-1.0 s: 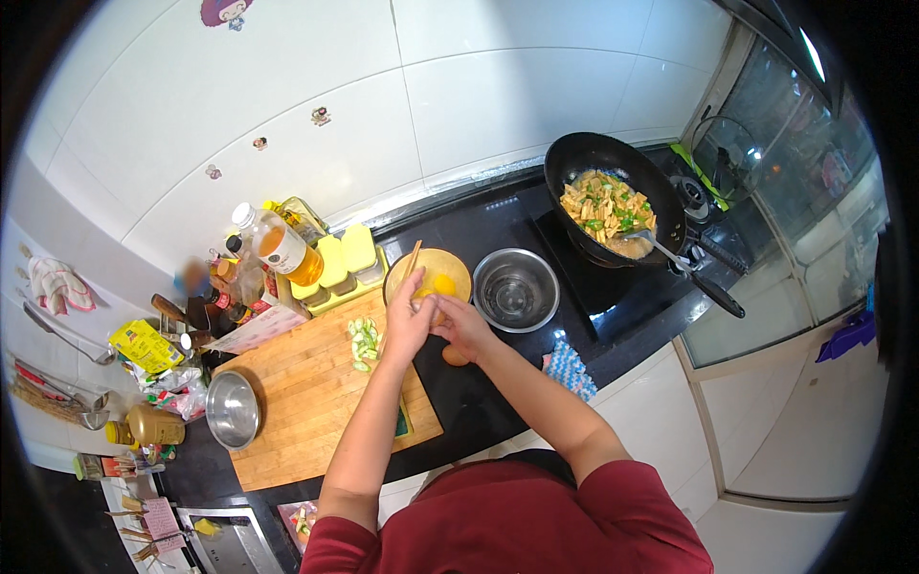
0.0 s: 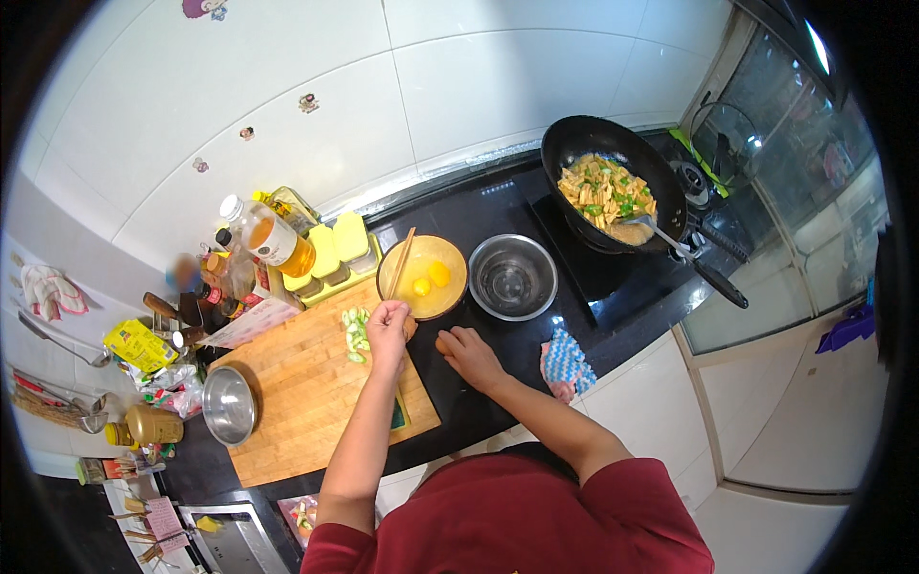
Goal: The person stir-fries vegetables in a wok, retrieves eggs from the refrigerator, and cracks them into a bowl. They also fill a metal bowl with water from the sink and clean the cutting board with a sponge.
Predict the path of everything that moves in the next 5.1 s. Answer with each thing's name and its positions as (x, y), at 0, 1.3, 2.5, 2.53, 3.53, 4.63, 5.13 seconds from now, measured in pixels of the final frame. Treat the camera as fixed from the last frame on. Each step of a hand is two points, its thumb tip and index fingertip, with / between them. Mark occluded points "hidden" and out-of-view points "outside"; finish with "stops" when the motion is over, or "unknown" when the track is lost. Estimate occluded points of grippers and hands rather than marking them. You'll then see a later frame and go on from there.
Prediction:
brown egg: (444, 344) (418, 265) (418, 265) (417, 268) (416, 304) (334, 476) (290, 524)
left hand: (403, 303)/(405, 305) (417, 278)/(419, 252) (407, 282)/(408, 257) (408, 281)/(407, 256) (407, 316)/(396, 288) (340, 461)/(333, 457) (294, 513)/(284, 509)
right hand: (449, 358)/(443, 333) (425, 267)/(419, 259) (436, 259)/(426, 241) (437, 260)/(427, 242) (429, 297)/(417, 288) (334, 450)/(325, 458) (287, 502)/(291, 506)

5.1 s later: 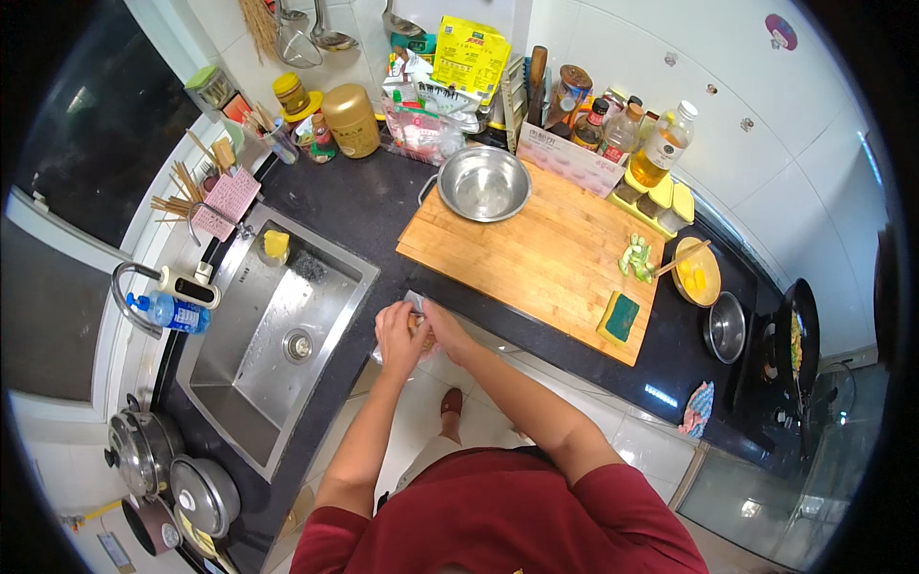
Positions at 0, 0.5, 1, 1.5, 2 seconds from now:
blue and white checkered cloth: (698, 410) (698, 410) (698, 410) (683, 344) (655, 350)
left hand: (421, 319)/(413, 307) (422, 319)/(422, 309) (568, 349)/(576, 337) (615, 363)/(620, 351) (635, 369)/(639, 355)
right hand: (427, 304)/(412, 310) (455, 322)/(458, 316) (670, 396)/(686, 383) (657, 349)/(672, 337) (628, 366)/(634, 350)

